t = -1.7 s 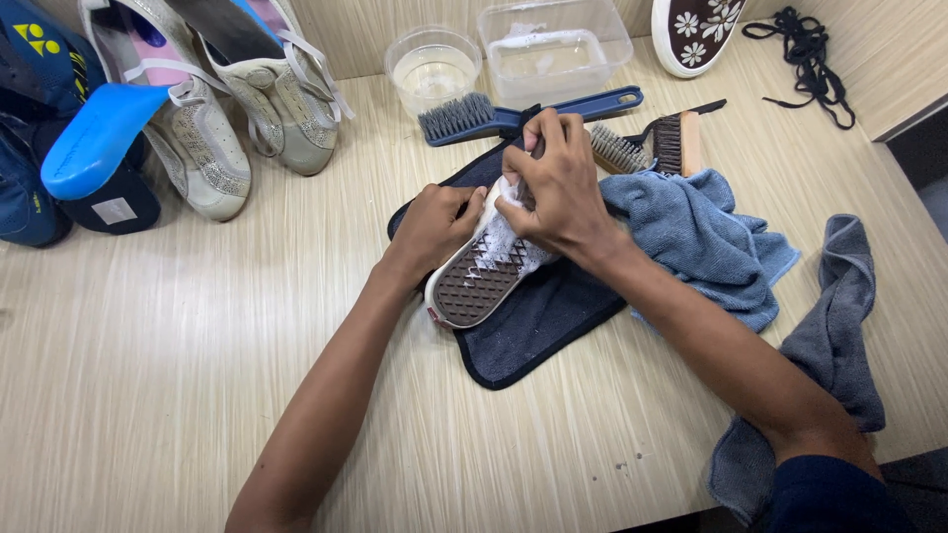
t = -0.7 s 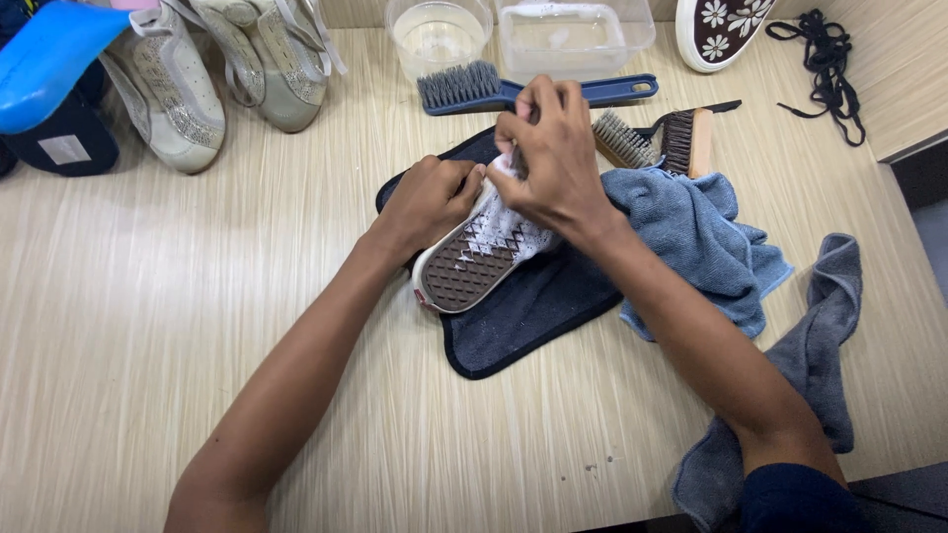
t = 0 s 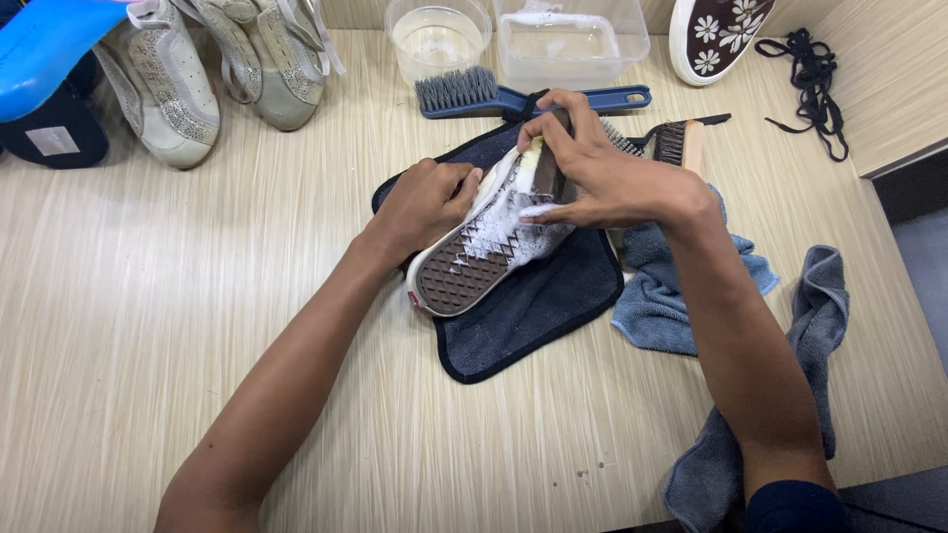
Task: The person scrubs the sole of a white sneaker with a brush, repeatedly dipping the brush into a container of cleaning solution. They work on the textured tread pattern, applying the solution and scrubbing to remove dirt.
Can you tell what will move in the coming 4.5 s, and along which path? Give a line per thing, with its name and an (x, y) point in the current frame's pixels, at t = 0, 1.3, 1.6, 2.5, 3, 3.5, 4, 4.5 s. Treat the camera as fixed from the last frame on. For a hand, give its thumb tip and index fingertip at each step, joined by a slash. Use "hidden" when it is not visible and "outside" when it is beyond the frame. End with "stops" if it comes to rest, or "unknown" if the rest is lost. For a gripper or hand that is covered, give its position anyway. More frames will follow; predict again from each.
white sneaker with brown waffle sole: (490, 237) (502, 217) (494, 226) (485, 231) (495, 225) (502, 214) (487, 219) (494, 214)
dark-backed scrub brush with pale bristles: (544, 170) hidden (532, 152) (504, 201) (548, 129) (581, 105) (518, 190) (491, 210)

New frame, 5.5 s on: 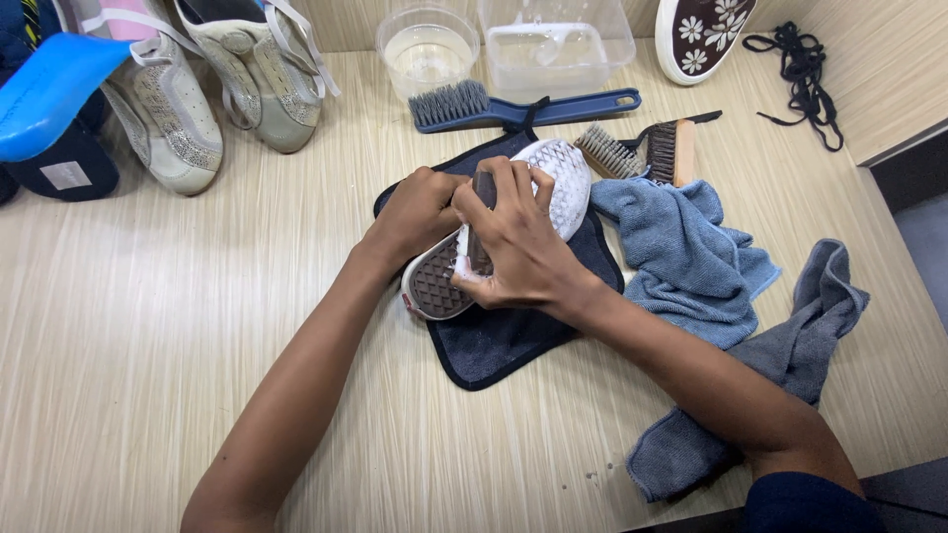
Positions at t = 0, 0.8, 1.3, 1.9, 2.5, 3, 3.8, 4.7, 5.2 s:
white sneaker with brown waffle sole: (496, 231) (488, 243) (496, 234) (487, 244) (466, 252) (468, 255) (470, 244) stops
dark-backed scrub brush with pale bristles: (477, 230) (522, 169) (484, 221) (492, 200) (568, 165) (531, 185) (569, 154) stops
light blue microfiber cloth: (686, 255) (686, 255) (686, 255) (686, 255) (686, 255) (686, 255) (686, 255) (680, 233) (666, 257)
left hand: (480, 183)/(449, 215) (480, 175)/(457, 217) (471, 194)/(453, 213) (479, 185)/(451, 213) (468, 202)/(442, 241) (466, 200)/(419, 226) (461, 190)/(418, 214) (470, 194)/(489, 186) (464, 193)/(483, 190)
right hand: (461, 257)/(471, 201) (477, 209)/(510, 164) (452, 238)/(488, 190) (471, 211)/(498, 168) (561, 163)/(567, 150) (517, 173)/(540, 147) (597, 109)/(575, 122) (647, 169)/(684, 165) (588, 241)/(584, 213)

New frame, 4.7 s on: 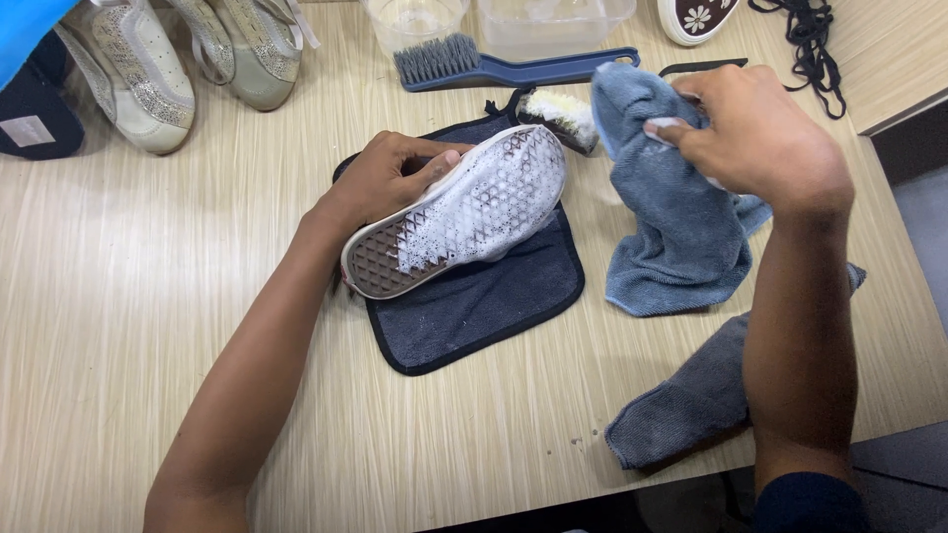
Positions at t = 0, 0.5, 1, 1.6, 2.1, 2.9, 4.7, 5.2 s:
white sneaker with brown waffle sole: (458, 212) (457, 214) (451, 221) (454, 218) (461, 215) (458, 214) (450, 190) (449, 195)
dark-backed scrub brush with pale bristles: (558, 118) (558, 118) (558, 118) (558, 118) (558, 118) (558, 118) (523, 8) (516, 125)
light blue microfiber cloth: (674, 200) (658, 225) (604, 228) (626, 236) (657, 240) (700, 202) stops
left hand: (456, 160)/(477, 152) (451, 159)/(471, 156) (455, 163)/(472, 160) (453, 164)/(470, 161) (456, 160)/(470, 160) (460, 157)/(465, 173) (444, 124)/(411, 167) (450, 124)/(417, 172)
right hand: (642, 134)/(680, 129) (580, 210)/(577, 182) (473, 200)/(458, 178) (495, 213)/(482, 192) (567, 149)/(570, 137) (602, 147)/(614, 98) (528, 57)/(503, 17) (497, 143)/(504, 109)

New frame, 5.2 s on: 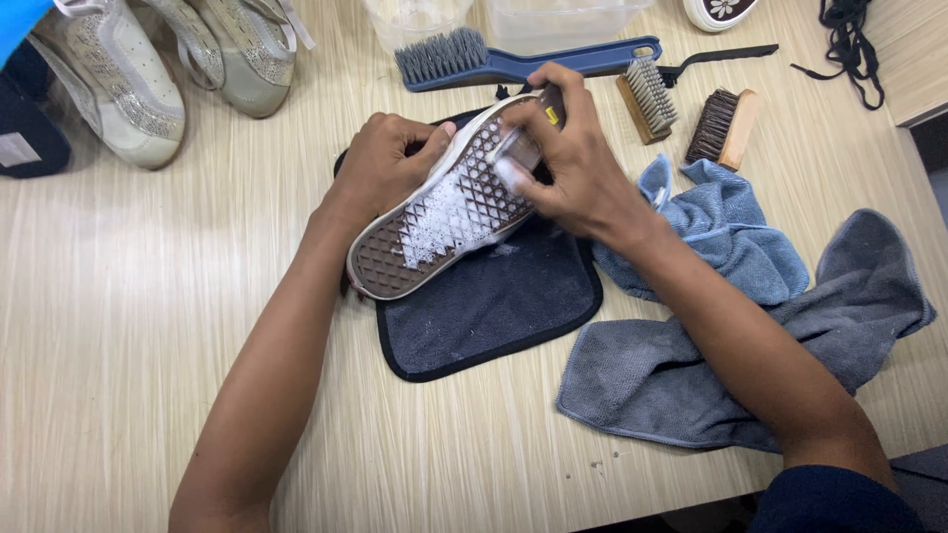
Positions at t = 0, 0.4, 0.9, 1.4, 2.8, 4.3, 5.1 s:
dark-backed scrub brush with pale bristles: (530, 133) (552, 141) (550, 135) (566, 112) (547, 107) (554, 117) (566, 120)
left hand: (456, 127)/(421, 179) (455, 129)/(409, 178) (456, 132)/(410, 181) (460, 133)/(410, 180) (464, 139)/(413, 183) (463, 140)/(425, 197) (464, 144)/(426, 198)
right hand: (509, 152)/(516, 111) (514, 182)/(534, 139) (529, 178)/(538, 138) (541, 138)/(550, 109) (508, 122)/(523, 78) (521, 143)/(537, 122) (534, 136)/(551, 114)

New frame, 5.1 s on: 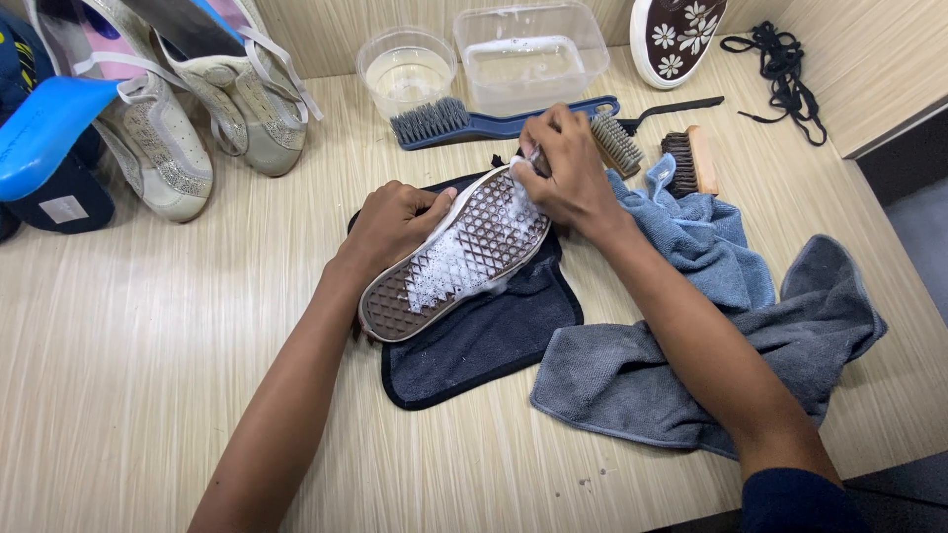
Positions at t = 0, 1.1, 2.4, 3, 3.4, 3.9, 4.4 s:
dark-backed scrub brush with pale bristles: (536, 167) (526, 179) (532, 155) (537, 188) (542, 197) (530, 218) (541, 178)
right hand: (512, 182)/(527, 163) (507, 194)/(518, 175) (499, 168)/(519, 160) (514, 222)/(529, 200) (520, 219)/(536, 201) (512, 231)/(529, 211) (520, 198)/(525, 185)

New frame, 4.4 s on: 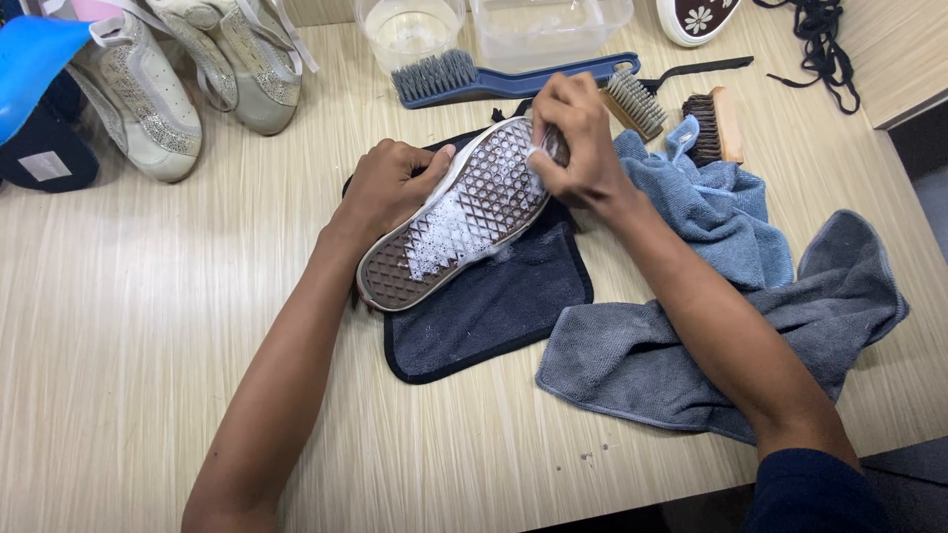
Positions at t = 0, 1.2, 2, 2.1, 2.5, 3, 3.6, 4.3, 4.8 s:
dark-backed scrub brush with pale bristles: (552, 142) (543, 187) (562, 139) (541, 185) (554, 146) (535, 194) (544, 175) (547, 136) (560, 148)
left hand: (453, 152)/(407, 194) (454, 152)/(413, 199) (453, 151)/(424, 204) (450, 152)/(423, 204) (452, 153)/(426, 202) (453, 155)/(425, 204) (453, 154)/(428, 205) stops
right hand: (530, 164)/(535, 149) (528, 194)/(535, 172) (532, 167)/(550, 151) (520, 198)/(535, 173) (528, 171)/(546, 153) (515, 204)/(531, 178) (518, 188)/(534, 166) (515, 165)/(536, 143) (536, 165)/(554, 147)

